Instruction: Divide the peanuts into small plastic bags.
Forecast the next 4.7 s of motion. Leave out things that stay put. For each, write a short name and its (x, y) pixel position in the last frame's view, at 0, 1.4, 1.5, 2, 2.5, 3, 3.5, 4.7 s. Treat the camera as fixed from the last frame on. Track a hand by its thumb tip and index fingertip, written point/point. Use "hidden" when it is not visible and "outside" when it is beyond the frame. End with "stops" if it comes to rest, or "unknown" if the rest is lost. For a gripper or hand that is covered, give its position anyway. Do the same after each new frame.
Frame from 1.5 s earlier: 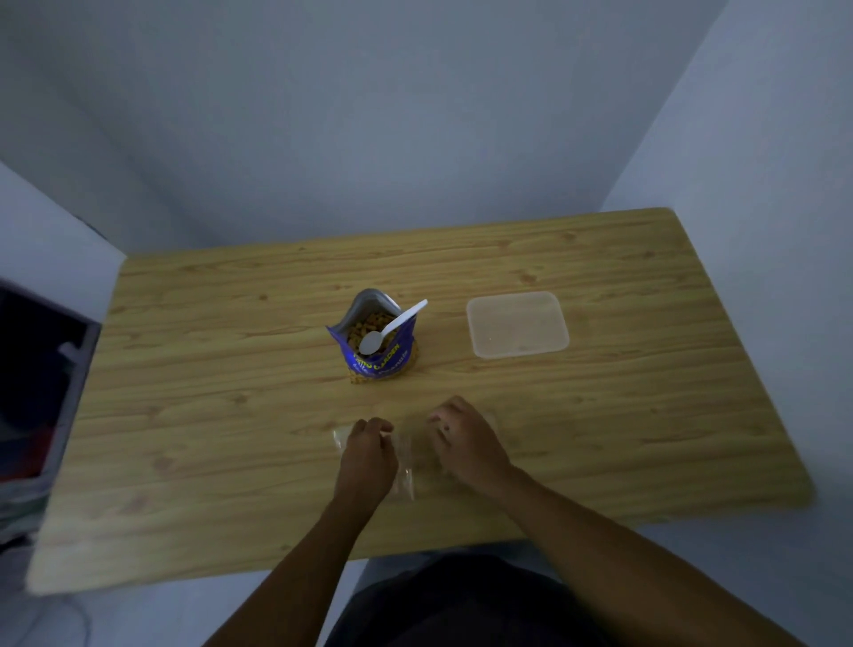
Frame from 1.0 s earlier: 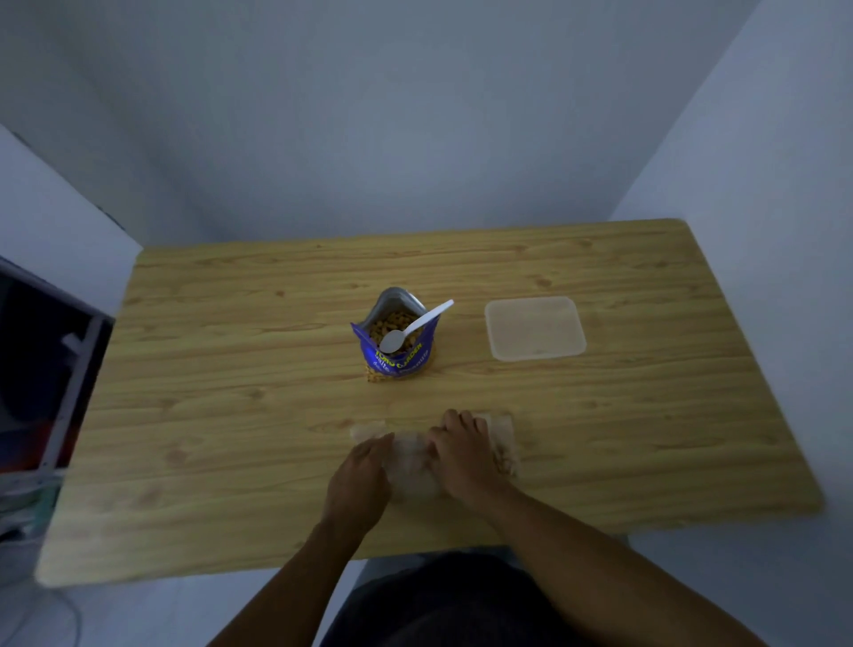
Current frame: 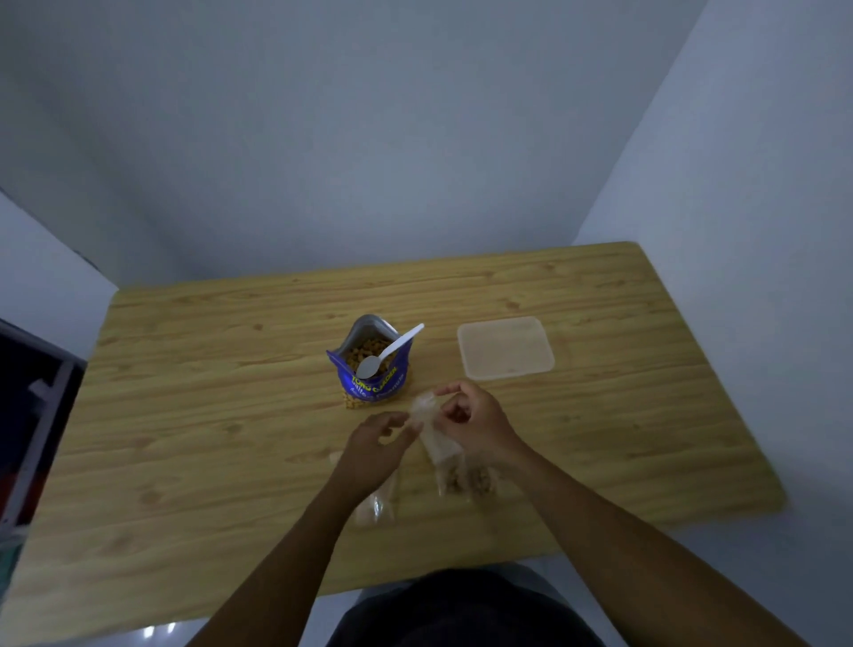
small clear plastic bag: (435, 427) (443, 410) (443, 410) (446, 393) (448, 404) (442, 396) (426, 388) (335, 370)
left hand: (418, 424)/(413, 418) (436, 384)/(435, 394) (439, 385)/(436, 394) (441, 374)/(436, 404) (446, 407)/(441, 426) (463, 417)/(436, 367) (438, 398)/(425, 370) (354, 376)/(336, 345)
right hand: (437, 423)/(437, 399) (455, 389)/(446, 378) (454, 392)/(444, 381) (443, 382)/(445, 383) (454, 395)/(448, 387) (447, 383)/(451, 382) (438, 369)/(440, 368) (387, 332)/(404, 350)

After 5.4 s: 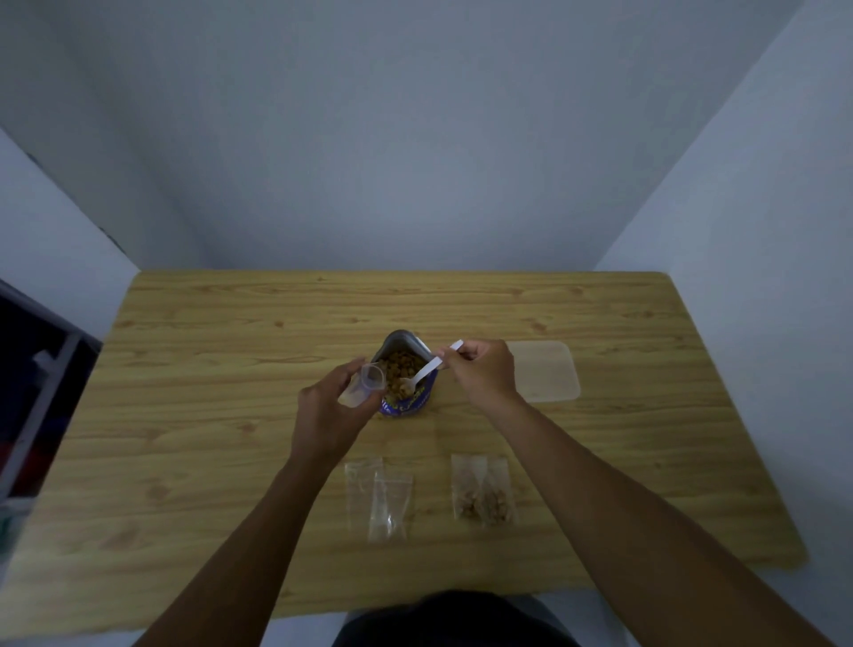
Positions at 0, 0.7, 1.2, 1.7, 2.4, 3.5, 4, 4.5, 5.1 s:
white plastic spoon: (429, 368) (446, 344) (413, 338) (434, 334) (412, 373) (436, 363) (432, 328) (437, 324) (433, 358)
small clear plastic bag: (364, 386) (369, 373) (389, 364) (356, 359) (358, 372) (360, 376) (379, 360) (373, 359) (441, 433)
left hand: (381, 392)/(364, 359) (387, 373)/(375, 352) (400, 360)/(399, 345) (373, 361)/(358, 337) (371, 376)/(363, 356) (372, 374)/(365, 359) (392, 355)/(387, 342) (387, 367)/(372, 346) (422, 403)/(441, 428)
right hand: (439, 348)/(440, 362) (474, 332)/(472, 341) (419, 325)/(419, 328) (451, 313)/(453, 330) (416, 360)/(415, 363) (462, 357)/(463, 363) (459, 307)/(456, 315) (464, 300)/(457, 316) (484, 429)/(470, 408)

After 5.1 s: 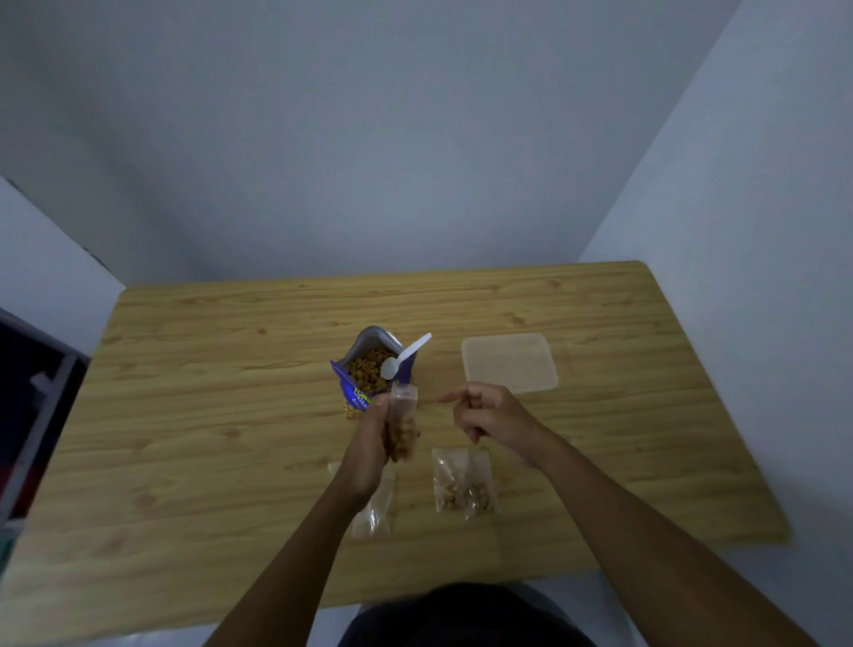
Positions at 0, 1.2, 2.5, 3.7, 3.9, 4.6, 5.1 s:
small clear plastic bag: (401, 422) (518, 476) (508, 482) stops
small clear plastic bag: (375, 510) (375, 510) (400, 451) (440, 400) (443, 400) (453, 409) (454, 409)
left hand: (391, 397)/(411, 420) (444, 458)/(448, 449) (366, 458)/(367, 457) (439, 404)/(451, 412) (446, 402)/(457, 411) (446, 413)/(451, 425) (456, 423)/(441, 426)
right hand: (456, 420)/(442, 400) (522, 457)/(527, 446) (426, 446)/(423, 445) (448, 411)/(450, 401) (452, 412)/(450, 400) (464, 406)/(462, 400) (462, 400)/(458, 398)

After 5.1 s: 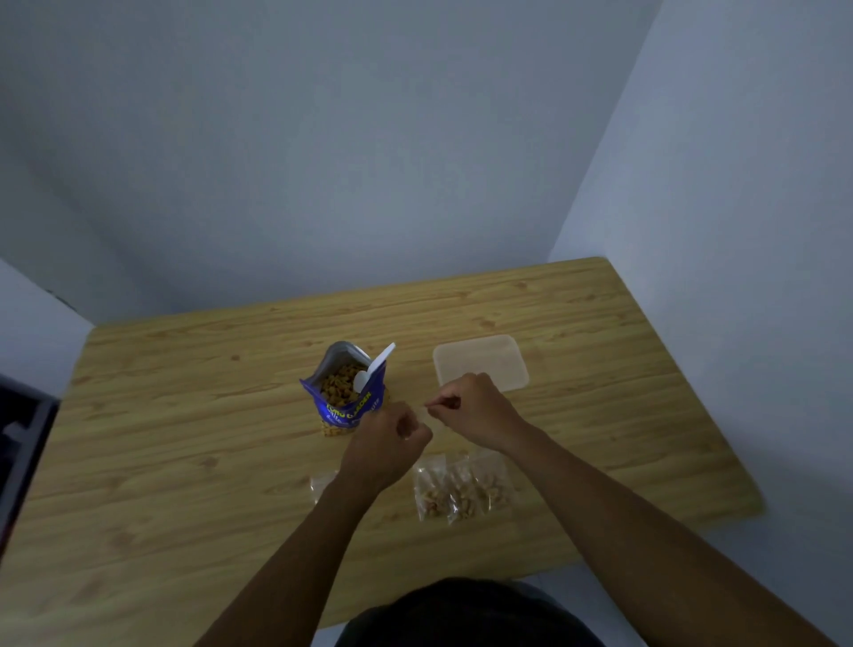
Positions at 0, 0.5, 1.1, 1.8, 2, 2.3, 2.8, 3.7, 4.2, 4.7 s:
white plastic spoon: (375, 365) (375, 365) (372, 366) (352, 364) (353, 370) (356, 375) (361, 378) (385, 338) (348, 329) (360, 356)
small clear plastic bag: (421, 415) (410, 417) (332, 416) (307, 413) (307, 413) (307, 414) (307, 415) (314, 377) (318, 364) (287, 382)
left hand: (426, 428)/(411, 433) (427, 428)/(409, 386) (351, 423)/(335, 392) (332, 423)/(317, 388) (332, 424)/(318, 388) (331, 425)/(317, 389) (332, 426)/(318, 392) (331, 380)/(328, 375) (341, 367)/(336, 344) (310, 380)/(293, 358)
right hand: (430, 405)/(427, 404) (417, 402)/(417, 396) (378, 351)/(388, 369) (352, 350)/(359, 364) (356, 360)/(355, 369) (361, 357)/(375, 378) (368, 361)/(372, 380) (414, 323)/(409, 328) (362, 308)/(360, 315) (363, 341)/(367, 349)

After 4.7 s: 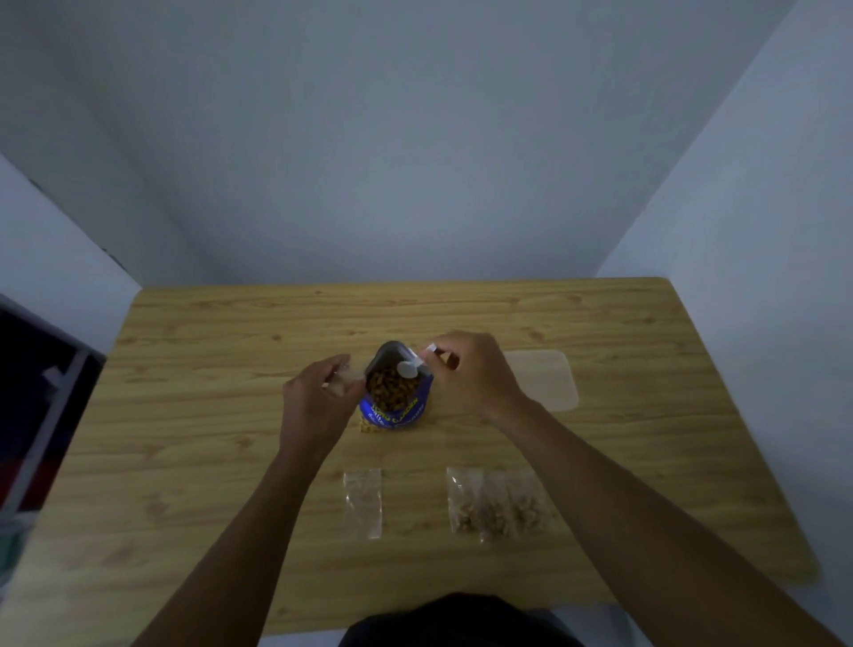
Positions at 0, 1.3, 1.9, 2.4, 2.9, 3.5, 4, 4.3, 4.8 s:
white plastic spoon: (418, 362) (413, 383) (437, 364) (423, 330) (429, 314) (414, 376) stops
small clear plastic bag: (343, 380) (341, 393) (350, 387) (379, 362) (372, 357) (438, 452) (512, 494) (521, 505) (497, 505)
small clear plastic bag: (363, 503) (363, 503) (363, 503) (363, 503) (363, 503) (363, 503) (363, 503) (363, 503) (379, 484)
left hand: (362, 379)/(346, 354) (366, 392)/(354, 368) (370, 388)/(360, 363) (397, 363)/(395, 347) (388, 361)/(371, 339) (416, 404)/(434, 416) (465, 449)/(465, 459) (479, 486)/(479, 475) (394, 482)/(384, 468)
right hand: (424, 347)/(425, 355) (428, 365)/(432, 385) (468, 353)/(464, 359) (446, 307)/(443, 324) (455, 294)/(450, 306) (468, 395)/(483, 366) (491, 464)/(489, 468) (499, 486)/(501, 486) (471, 476)/(471, 462)

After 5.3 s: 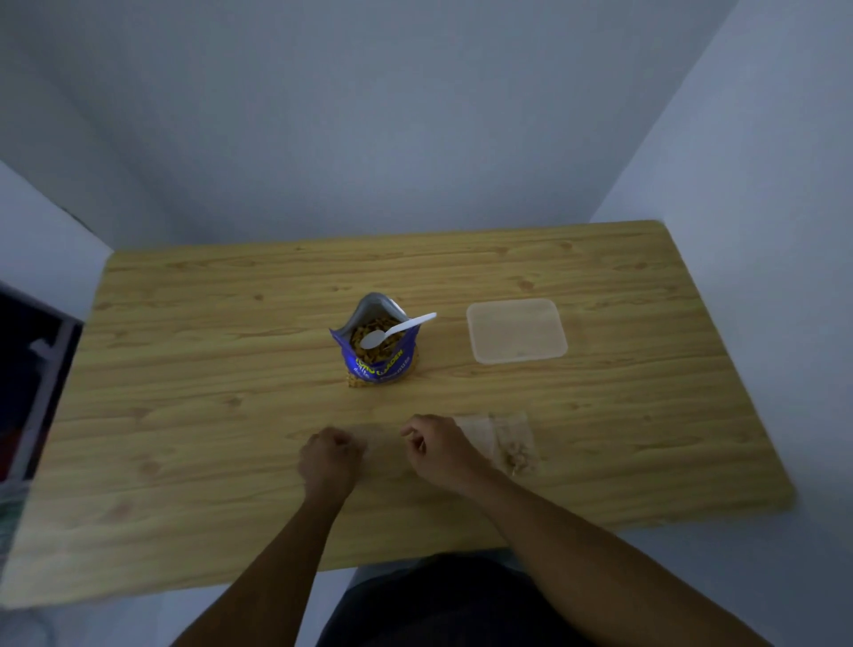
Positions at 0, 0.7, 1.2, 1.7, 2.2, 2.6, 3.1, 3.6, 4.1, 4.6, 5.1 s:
small clear plastic bag: (377, 448) (413, 418) (427, 406) (439, 413) (433, 382) (425, 384) (416, 381) (350, 353) (345, 359) stops
left hand: (359, 445)/(351, 445) (406, 422)/(399, 413) (423, 395)/(429, 415) (426, 407)/(429, 422) (444, 407)/(419, 379) (439, 398)/(425, 361) (433, 391)/(414, 370) (368, 369)/(349, 339) (366, 370)/(345, 336) (362, 376)/(344, 340) (361, 378)/(342, 346)
right hand: (412, 443)/(403, 436) (424, 409)/(426, 417) (432, 403)/(431, 408) (443, 410)/(441, 403) (446, 378)/(451, 379) (437, 371)/(444, 369) (431, 357)/(435, 359) (401, 303)/(403, 312) (389, 318)/(389, 320) (399, 312)/(415, 335) (399, 319)/(411, 342)

